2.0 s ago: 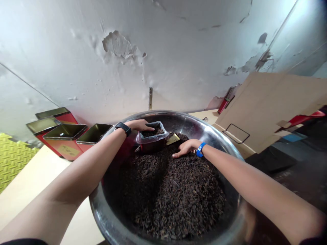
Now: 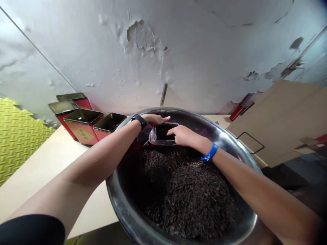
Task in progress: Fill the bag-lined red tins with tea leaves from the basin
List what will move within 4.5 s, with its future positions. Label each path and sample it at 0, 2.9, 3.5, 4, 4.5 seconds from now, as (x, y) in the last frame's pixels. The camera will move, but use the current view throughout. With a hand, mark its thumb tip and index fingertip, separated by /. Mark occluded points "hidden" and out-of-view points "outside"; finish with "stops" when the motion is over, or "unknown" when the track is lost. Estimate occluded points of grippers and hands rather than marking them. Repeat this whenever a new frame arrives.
right hand: (177, 138)/(165, 136) (163, 141)/(156, 167) (170, 171)/(167, 168) (169, 195)/(162, 183) (171, 159)/(156, 161)

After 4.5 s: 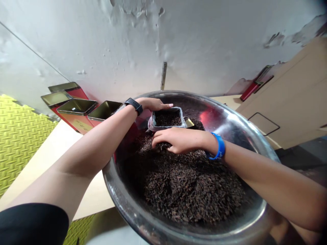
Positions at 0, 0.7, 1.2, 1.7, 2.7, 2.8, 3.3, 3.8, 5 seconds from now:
right hand: (171, 147)/(155, 150) (171, 154)/(174, 150) (199, 133)/(204, 136) (176, 139)/(177, 146) (156, 156)/(162, 161) (157, 157)/(162, 161) (162, 143)/(165, 153) (160, 171)/(155, 163) (176, 119)/(165, 120)

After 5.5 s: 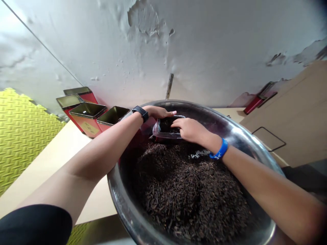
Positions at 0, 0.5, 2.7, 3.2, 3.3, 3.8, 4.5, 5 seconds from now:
red tea tin with liner: hidden (167, 130) (169, 129) (172, 129) stops
clear plastic liner bag: hidden (166, 128) (168, 127) (171, 123) (171, 123) (170, 120) (171, 116) (173, 114)
black and gold tin lid: (196, 133) (196, 133) (196, 133) (196, 133) (196, 133) (190, 132) (193, 140) (196, 146)
right hand: (182, 129)/(170, 127) (182, 131)/(172, 129) (184, 127)/(170, 125) (192, 116)/(186, 117) (196, 119)/(191, 119) (193, 133)/(195, 134) (186, 124)/(187, 125) (191, 113)/(189, 110)

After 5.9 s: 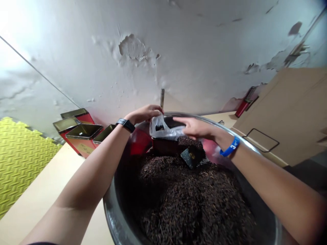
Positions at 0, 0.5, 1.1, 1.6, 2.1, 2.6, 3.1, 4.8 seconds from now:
clear plastic liner bag: (165, 129) (165, 128) (168, 131) (168, 126) (168, 133) (167, 130) (171, 129) hidden
left hand: (161, 116)/(164, 115) (163, 127)/(166, 123) (164, 127)/(170, 127) (162, 124)/(162, 125) (170, 125)/(178, 127) (165, 130)/(168, 131) (169, 131)/(175, 128) unknown
right hand: (184, 135)/(174, 119) (177, 134)/(173, 135) (175, 133)/(171, 126) (183, 118)/(180, 118) (169, 133)/(167, 122) (170, 129)/(167, 128) (173, 126)/(175, 127) unknown

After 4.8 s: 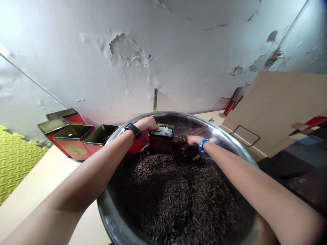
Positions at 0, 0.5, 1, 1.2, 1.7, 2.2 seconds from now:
black and gold tin lid: hidden (184, 123) (165, 124) (161, 126) stops

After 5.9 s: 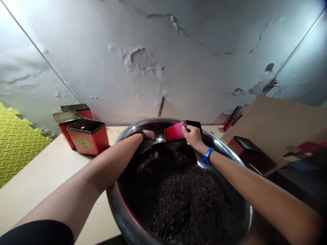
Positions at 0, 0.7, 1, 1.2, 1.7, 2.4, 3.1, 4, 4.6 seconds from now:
empty red tea tin: (180, 131) (195, 131) (202, 127) (204, 127) (191, 133) (177, 144) (178, 142) (172, 139) (174, 141)
right hand: (184, 127)/(186, 134) (201, 123)/(201, 129) (210, 118)/(206, 123) (211, 118)/(207, 123) (194, 126)/(190, 131) (172, 144)/(173, 145) (176, 144)/(176, 143) (175, 139)/(174, 138) (211, 123)/(204, 119)

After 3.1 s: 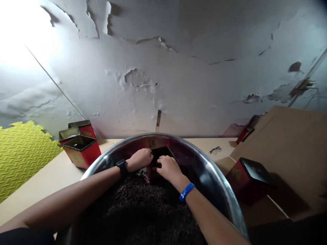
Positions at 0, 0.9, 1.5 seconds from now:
empty red tea tin: (160, 164) (155, 159) (156, 161)
left hand: (151, 155)/(152, 156) (148, 149)/(151, 149) (149, 151)/(154, 149)
right hand: (154, 168)/(157, 166) (155, 162)/(157, 159) (194, 146)/(188, 140)

